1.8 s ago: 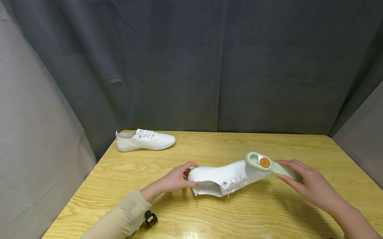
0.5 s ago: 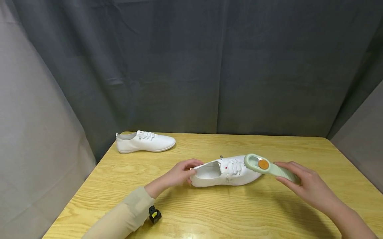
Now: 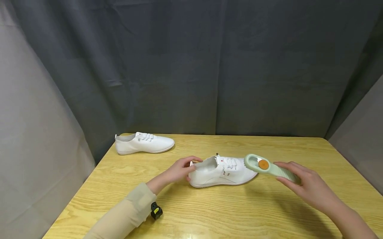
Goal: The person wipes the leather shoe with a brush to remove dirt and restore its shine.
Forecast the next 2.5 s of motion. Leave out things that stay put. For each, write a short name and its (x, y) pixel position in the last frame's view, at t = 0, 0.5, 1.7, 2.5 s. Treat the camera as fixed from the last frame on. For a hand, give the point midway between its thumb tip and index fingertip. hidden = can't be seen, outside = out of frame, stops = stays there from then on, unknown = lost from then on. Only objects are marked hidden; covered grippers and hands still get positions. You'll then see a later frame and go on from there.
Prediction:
white leather shoe: (224, 173) (224, 173) (238, 151) (247, 151)
pale green shoe brush: (271, 169) (270, 169) (276, 165) (279, 163)
left hand: (206, 163) (201, 170) (222, 156) (240, 159)
right hand: (278, 171) (277, 172) (283, 168) (286, 166)

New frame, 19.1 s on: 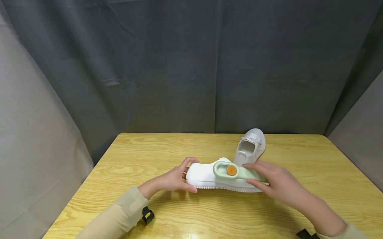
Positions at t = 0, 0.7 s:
pale green shoe brush: (239, 173) (246, 165)
right hand: (248, 174) (254, 167)

